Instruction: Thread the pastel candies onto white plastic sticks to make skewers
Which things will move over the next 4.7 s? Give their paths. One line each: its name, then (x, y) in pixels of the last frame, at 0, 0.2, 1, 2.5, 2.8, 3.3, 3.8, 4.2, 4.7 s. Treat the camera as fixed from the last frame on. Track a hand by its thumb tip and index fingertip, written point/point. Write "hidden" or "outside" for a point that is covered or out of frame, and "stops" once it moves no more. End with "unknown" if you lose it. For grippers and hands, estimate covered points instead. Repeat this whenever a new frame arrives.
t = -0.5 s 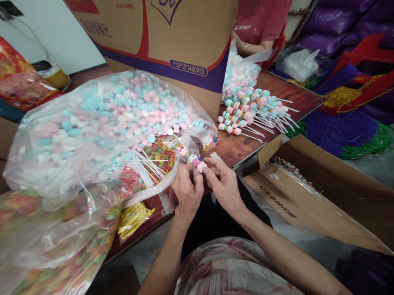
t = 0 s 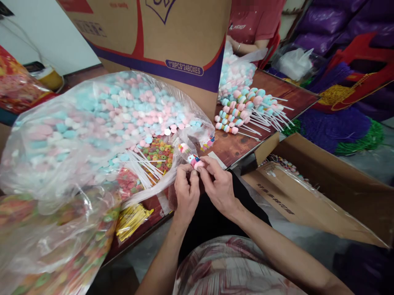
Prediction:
right hand: (202, 168)/(198, 160) (203, 169)/(200, 158) (202, 180)/(191, 171) (204, 179)/(194, 166) (201, 179)/(193, 163) (203, 178)/(198, 172) (202, 172)/(194, 168) (201, 170)/(201, 179) (199, 163)/(204, 178)

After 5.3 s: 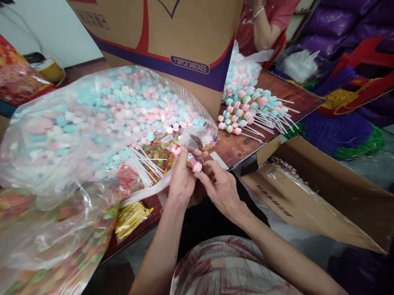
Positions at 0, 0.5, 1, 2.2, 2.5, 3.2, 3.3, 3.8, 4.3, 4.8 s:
pastel candy skewer with clear printed wrapper: (193, 163) (195, 164) (194, 163) (195, 159) (191, 160) (197, 151) (197, 151) (198, 151) (197, 153) (197, 159)
left hand: (186, 143)/(192, 149) (186, 146)/(197, 153) (184, 147)/(196, 153) (206, 156)/(206, 159) (189, 148)/(197, 154) (194, 159)/(196, 154) (192, 159)/(195, 154) (193, 158)/(196, 153) (194, 160)/(197, 158) (197, 170)/(200, 168)
right hand: (198, 171)/(201, 170) (201, 167)/(201, 171) (199, 171)/(200, 167) (200, 163)/(209, 160) (199, 170)/(203, 171) (207, 170)/(203, 172) (207, 170)/(203, 172) (207, 169)/(203, 171) (209, 170)/(204, 173) (207, 173)/(199, 166)

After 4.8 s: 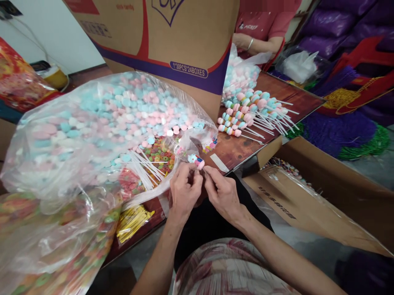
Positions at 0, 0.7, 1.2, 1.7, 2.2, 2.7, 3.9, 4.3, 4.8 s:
pastel candy skewer with clear printed wrapper: (197, 161) (197, 160) (195, 160) (193, 162) (191, 167) (192, 160) (190, 164) stops
left hand: (197, 172)/(199, 171) (192, 167)/(195, 165) (192, 168)/(196, 165) (189, 170)/(191, 171) (192, 174)/(195, 172) (186, 165)/(189, 167) (187, 157)/(192, 160) (191, 159)/(196, 161) (191, 157)/(198, 162)
right hand: (207, 176)/(199, 168) (205, 176)/(199, 166) (204, 177)/(198, 167) (204, 179)/(196, 166) (204, 180)/(194, 168) (202, 178)/(191, 168) (203, 180)/(193, 168) (201, 181)/(190, 168) (205, 181)/(197, 171)

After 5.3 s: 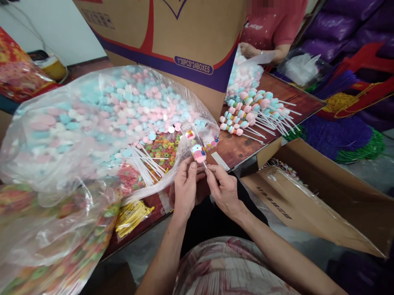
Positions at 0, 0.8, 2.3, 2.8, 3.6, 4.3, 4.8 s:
pastel candy skewer with clear printed wrapper: (198, 153) (198, 155) (193, 162) (196, 153) (196, 154) (192, 158) (193, 157)
left hand: (199, 161)/(200, 156) (193, 165)/(196, 161) (191, 150)/(195, 156) (200, 161)/(195, 156) (192, 163)/(196, 160) (192, 168)/(193, 169) (192, 167)/(193, 167)
right hand: (208, 172)/(203, 172) (208, 174)/(204, 174) (202, 176)/(195, 174) (205, 168)/(199, 168) (206, 169)/(200, 169) (202, 172)/(198, 177) (203, 166)/(199, 170)

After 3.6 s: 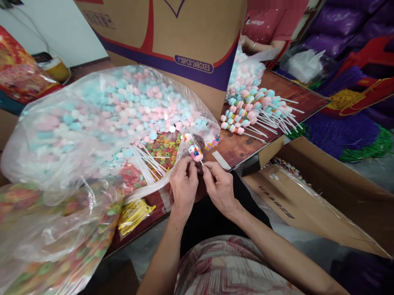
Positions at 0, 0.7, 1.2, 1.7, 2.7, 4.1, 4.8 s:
pastel candy skewer with clear printed wrapper: (196, 153) (192, 157) (193, 157) (193, 154) (192, 155) (191, 155) (189, 158)
left hand: (192, 162)/(196, 159) (192, 167)/(193, 168) (192, 166)/(193, 166) (194, 163)/(195, 162) (192, 166)/(190, 165) unknown
right hand: (205, 168)/(200, 168) (202, 172)/(198, 177) (203, 165)/(198, 169) (204, 162)/(201, 169) (201, 166)/(203, 176) (201, 169)/(203, 179) (196, 172)/(199, 181)

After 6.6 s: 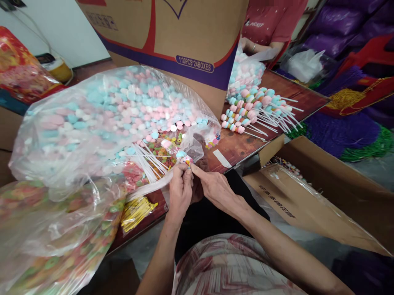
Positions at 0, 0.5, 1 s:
pastel candy skewer with clear printed wrapper: (183, 158) (181, 167) (182, 164)
right hand: (201, 177)/(188, 163) (201, 181)/(186, 172) (200, 182)/(186, 169)

